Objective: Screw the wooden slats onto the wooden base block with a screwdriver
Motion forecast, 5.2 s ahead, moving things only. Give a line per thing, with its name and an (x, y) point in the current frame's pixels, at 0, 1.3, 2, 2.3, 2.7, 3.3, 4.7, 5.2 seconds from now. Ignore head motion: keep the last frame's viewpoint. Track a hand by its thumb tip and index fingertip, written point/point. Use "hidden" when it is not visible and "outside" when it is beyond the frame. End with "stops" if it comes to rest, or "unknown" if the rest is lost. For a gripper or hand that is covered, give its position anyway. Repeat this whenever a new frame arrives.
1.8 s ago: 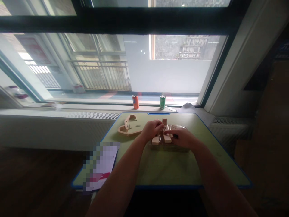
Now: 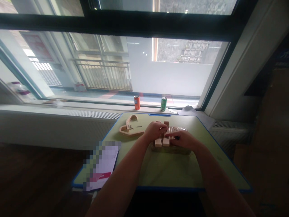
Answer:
black-handled screwdriver: (177, 138) (177, 139) (188, 129) (176, 115) (170, 115) stops
right hand: (172, 140)/(166, 136) (173, 142)/(166, 137) (184, 128)/(176, 119) (173, 109)/(172, 107) (169, 110)/(169, 109) (169, 111)/(169, 111) (171, 109)/(170, 109) (171, 109)/(172, 111)

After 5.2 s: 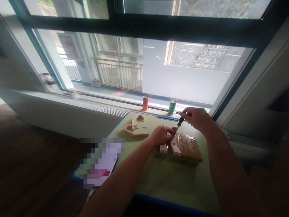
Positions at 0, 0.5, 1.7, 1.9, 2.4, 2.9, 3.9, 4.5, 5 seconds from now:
black-handled screwdriver: (180, 122) (180, 121) (178, 123) (176, 123) (175, 123) (175, 123) stops
left hand: (175, 136)/(175, 134) (175, 136)/(175, 134) (174, 136)/(175, 134) (174, 136)/(175, 134) (169, 139)/(175, 136) (171, 140)/(175, 136) stops
right hand: (181, 114)/(182, 116) (184, 114)/(179, 113) (175, 116)/(182, 118) (175, 116)/(175, 114) (177, 115)/(172, 112) (176, 116)/(175, 113) (175, 117)/(171, 114) (173, 117)/(170, 112) (172, 117)/(175, 117)

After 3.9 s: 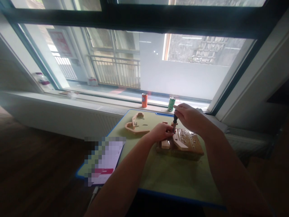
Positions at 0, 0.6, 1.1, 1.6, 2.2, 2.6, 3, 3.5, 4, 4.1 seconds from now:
left hand: (174, 134)/(175, 133) (174, 134)/(176, 133) (174, 135)/(177, 134) (174, 135)/(176, 135) (173, 134)/(176, 133) (173, 134)/(176, 134) (172, 134)/(177, 133) (172, 135)/(176, 133) (169, 129)/(174, 130) (168, 127)/(173, 127)
right hand: (176, 113)/(172, 109) (174, 113)/(171, 108) (173, 112)/(175, 113) (175, 113)/(182, 118) (174, 112)/(175, 111) (173, 113)/(170, 112) (169, 114)/(170, 114) (170, 115)/(171, 114) (172, 115)/(172, 115) (171, 115)/(176, 116)

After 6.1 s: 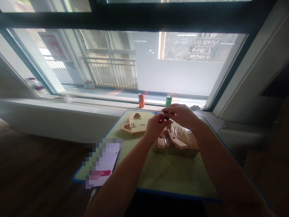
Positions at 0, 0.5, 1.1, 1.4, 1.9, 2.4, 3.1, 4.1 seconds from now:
black-handled screwdriver: (167, 119) (167, 120) (166, 121) (166, 122) (175, 121) (181, 120) (175, 120) (181, 120)
curved wooden slat with holes: (173, 137) (173, 137) (173, 137) (173, 137) (179, 140) stops
left hand: (170, 122)/(167, 118) (171, 123)/(167, 121) (169, 123)/(166, 123) (169, 123)/(168, 123) (172, 128)/(174, 126) (173, 132)/(178, 132) (174, 133)/(179, 135) (174, 137)/(178, 132)
right hand: (165, 114)/(162, 112) (163, 116)/(161, 114) (161, 117)/(160, 113) (164, 116)/(158, 113) (172, 112)/(171, 113) (179, 108)/(184, 116) (170, 110)/(173, 115) (181, 113)/(176, 112)

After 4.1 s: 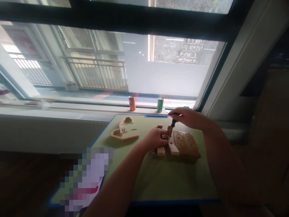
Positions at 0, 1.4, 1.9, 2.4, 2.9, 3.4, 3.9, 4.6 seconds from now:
black-handled screwdriver: (173, 124) (169, 124) (170, 124) (171, 123) (167, 122) (170, 119) stops
left hand: (167, 141)/(171, 136) (173, 127)/(169, 127) (174, 128)/(172, 126) (174, 130)/(172, 126) (173, 129)/(174, 126) (176, 127)/(174, 123) (177, 128)/(176, 128) (178, 128)/(175, 126)
right hand: (173, 117)/(168, 116) (166, 122)/(170, 122) (170, 119)/(165, 119) (165, 120)/(173, 119) (169, 119)/(162, 117) (165, 121)/(168, 120) (169, 122)/(167, 120) (166, 123)/(173, 121)

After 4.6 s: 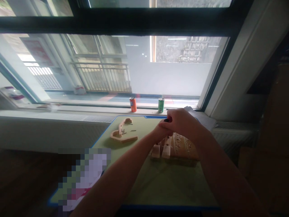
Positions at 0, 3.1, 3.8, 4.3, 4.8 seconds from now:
black-handled screwdriver: (168, 121) hidden (169, 129) stops
left hand: (176, 129)/(173, 127) (180, 136)/(179, 133) (172, 136)/(170, 132) (166, 149)/(166, 145) (170, 143)/(167, 142)
right hand: (162, 124)/(170, 122) (163, 127)/(162, 129) (171, 126)/(164, 130) (172, 122)/(167, 121) (164, 122)/(168, 122)

